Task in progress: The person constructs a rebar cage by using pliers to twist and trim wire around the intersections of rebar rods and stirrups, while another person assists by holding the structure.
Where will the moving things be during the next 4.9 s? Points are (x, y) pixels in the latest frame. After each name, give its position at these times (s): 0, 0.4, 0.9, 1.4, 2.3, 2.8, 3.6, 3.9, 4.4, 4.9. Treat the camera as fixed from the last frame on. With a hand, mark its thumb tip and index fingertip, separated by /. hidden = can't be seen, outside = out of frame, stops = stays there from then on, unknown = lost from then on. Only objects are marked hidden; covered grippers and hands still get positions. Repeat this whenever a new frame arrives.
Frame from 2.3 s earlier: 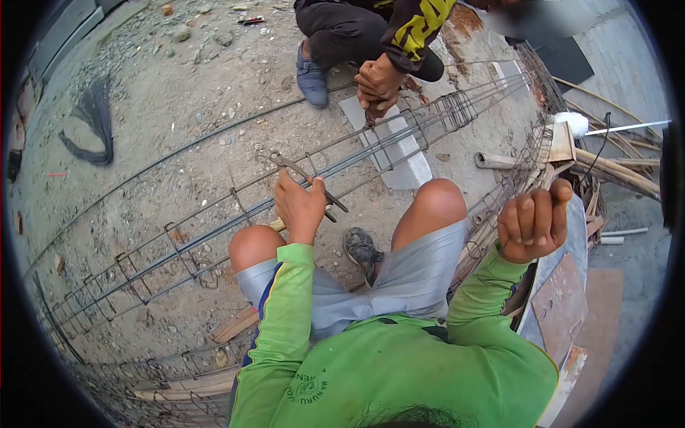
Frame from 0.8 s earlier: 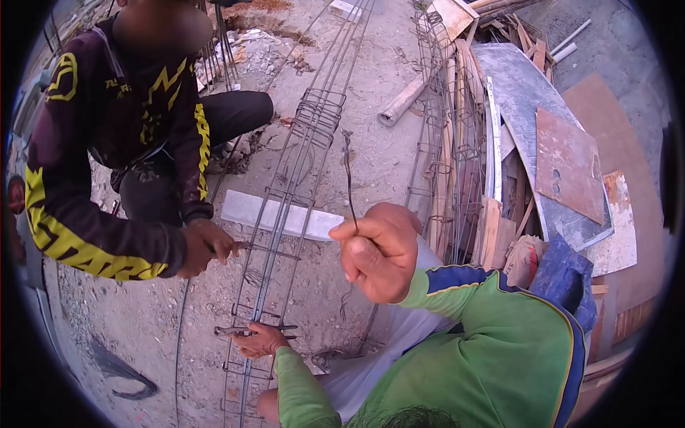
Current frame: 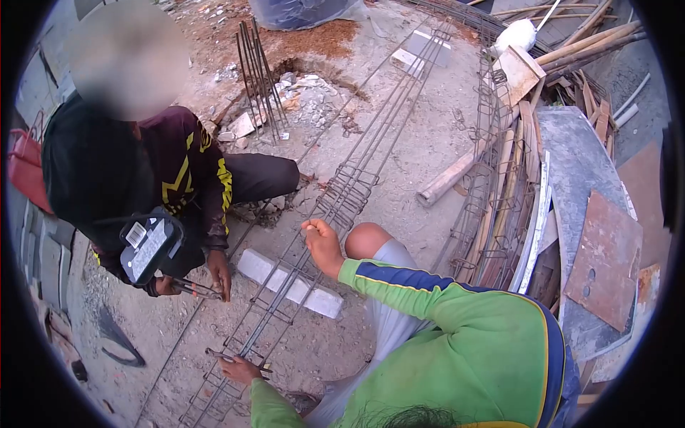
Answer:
metal pliers: (232, 362) (234, 360) (249, 354) stops
short piece of tie wire: (312, 212) (325, 200) hidden hidden hidden hidden (349, 183) (345, 186) (338, 190) (334, 199)
bunch of rectangular steel stirrups: (348, 193) (348, 193) (348, 193) (344, 193) (338, 195) (367, 152) (378, 138) stops
rectangular steel stirrup: hidden hidden hidden hidden hidden (337, 214) (337, 214) (335, 216) (340, 201) (340, 202)
left hand: (233, 359)/(218, 357) (232, 360)/(221, 360) (264, 341)/(251, 342) (323, 291)/(288, 271) (327, 274)/(293, 249) (341, 300)/(305, 288) (347, 316)/(324, 312) (347, 314)/(328, 312) stops
right hand: (308, 226)/(303, 226) (325, 210)/(321, 209) (341, 206)/(337, 205) (338, 196)/(334, 193) (344, 206)/(346, 203) (377, 154)/(378, 151) (353, 185)/(357, 185) (337, 216)/(337, 211) (346, 201)/(347, 200) (342, 203)/(346, 199)

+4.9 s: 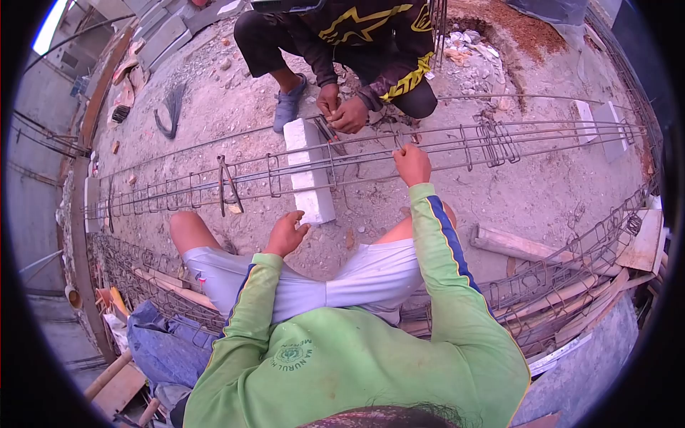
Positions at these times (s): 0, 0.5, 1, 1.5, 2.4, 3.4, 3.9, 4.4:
short piece of tie wire: (396, 142) (345, 184) (341, 199) (338, 203) (338, 195) (332, 195) (337, 182) (335, 181)
left hand: (308, 226)/(302, 214) (338, 189)/(330, 182) (336, 186)/(332, 184) (337, 189)/(329, 183) (335, 187)/(330, 182) (333, 183)/(330, 181) (333, 183)/(330, 181) (330, 188)/(329, 187)
right hand: (398, 152)/(406, 154) (362, 192)/(356, 189) (346, 208)/(346, 199) (349, 214)/(346, 209) (347, 200)/(345, 196) (336, 198)/(339, 197) (343, 178)/(348, 176) (344, 174)/(347, 169)

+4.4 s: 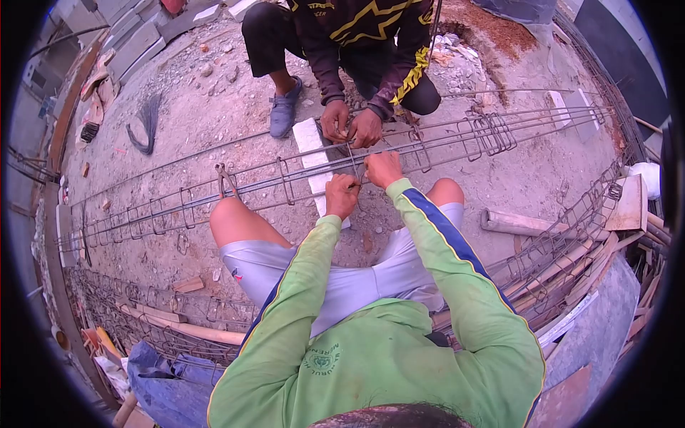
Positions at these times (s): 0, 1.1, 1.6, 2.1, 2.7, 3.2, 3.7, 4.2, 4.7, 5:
right hand: (370, 170)/(371, 166) (379, 193)/(367, 171) (374, 201)/(371, 189) (375, 204)/(368, 185) (369, 202)/(364, 187) (373, 200)/(368, 194) (357, 199)/(361, 202) (371, 177)/(375, 183) (372, 185)/(377, 190) (363, 199)/(363, 203)

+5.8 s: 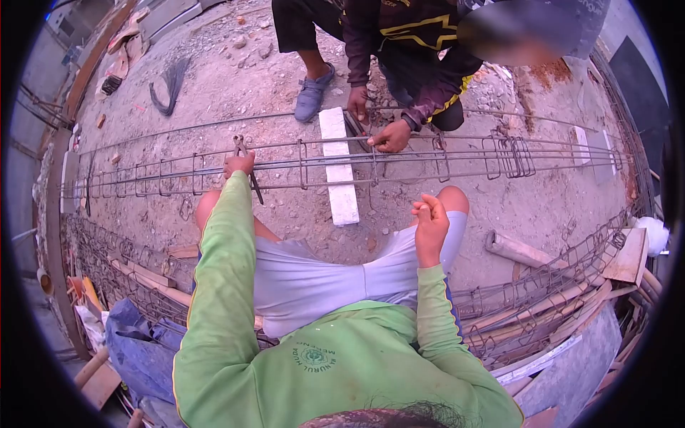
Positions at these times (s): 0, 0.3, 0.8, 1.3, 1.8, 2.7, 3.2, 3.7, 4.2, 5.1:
metal pliers: (245, 167) (237, 159) (379, 212) (409, 194) (399, 202) (404, 212) (410, 209) (395, 166) (387, 171) (413, 190)
left hand: (250, 155)/(229, 160) (242, 157)/(230, 162) (381, 197)/(382, 204) (379, 195)/(382, 193) (375, 198)/(380, 192) (397, 182)/(398, 187) (395, 182)/(401, 184) (383, 161)/(400, 160) (374, 195)/(390, 196) (374, 183)/(385, 185)
right hand: (424, 206)/(423, 197) (413, 215)/(410, 205) (374, 227)/(378, 214) (422, 202)/(408, 183) (413, 209)/(399, 190) (404, 231)/(410, 223) (403, 228)/(411, 224) (408, 151)/(408, 145) (413, 158)/(415, 154) (430, 198)/(430, 194)

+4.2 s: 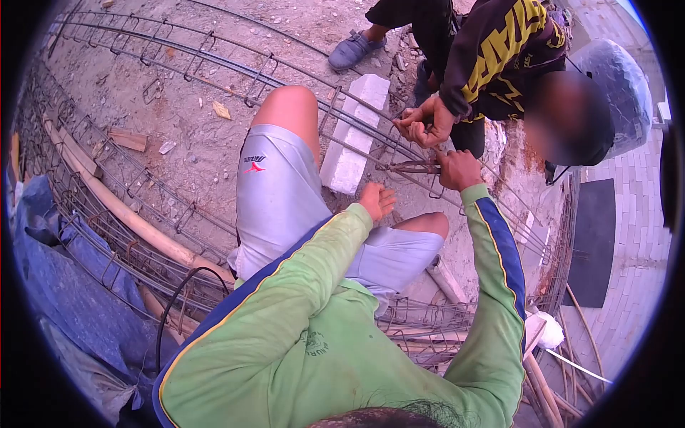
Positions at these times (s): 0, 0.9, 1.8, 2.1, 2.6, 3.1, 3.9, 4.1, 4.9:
metal pliers: (415, 167) (419, 193) (393, 216) (397, 217) (385, 222) (393, 205) (395, 209) (399, 222) (385, 217)
left hand: (378, 178)/(388, 185) (383, 167)/(390, 174) (405, 184)/(410, 190) (402, 185)/(406, 188) (403, 188)/(398, 194) (418, 160)/(413, 151) (377, 141)/(377, 142) (374, 141)/(374, 143) (378, 148)/(375, 150)
right hand: (442, 170)/(444, 166) (432, 208)/(431, 204) (393, 214)/(383, 225) (398, 226)/(407, 234) (396, 226)/(385, 227) (391, 230)/(400, 221) (387, 222)/(378, 220) (403, 219)/(380, 217) (394, 212)/(376, 209)

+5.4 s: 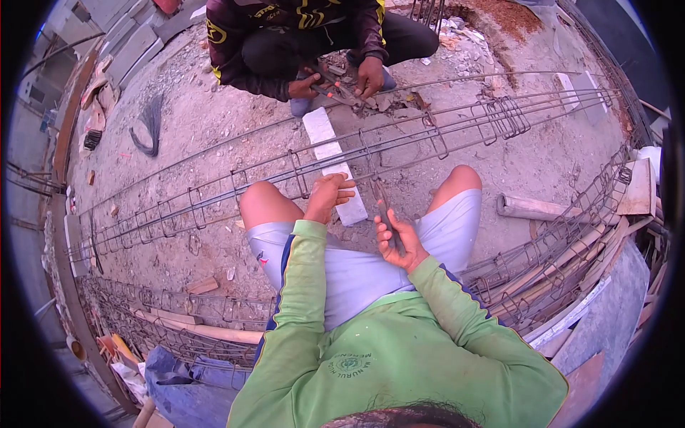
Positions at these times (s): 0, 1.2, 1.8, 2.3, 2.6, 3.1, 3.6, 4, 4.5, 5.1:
metal pliers: (387, 217) (394, 189) (332, 170) (332, 180) stops
left hand: (342, 175)/(346, 176) (266, 160)/(267, 156) (271, 158)/(275, 158) (314, 174)/(313, 176) (302, 167)/(300, 170) (318, 162)/(313, 166) (317, 166)/(312, 169) (311, 165)/(308, 167) (314, 164)/(309, 166) (296, 154)/(298, 155)
right hand: (391, 212)/(380, 218) (414, 254)/(398, 232) (331, 190)/(336, 181) (351, 195)/(342, 191) (362, 237)/(373, 238) (360, 212)/(364, 203) (362, 211)/(363, 203) (363, 221)/(366, 217) (363, 209)/(364, 203) (378, 252)/(373, 251)

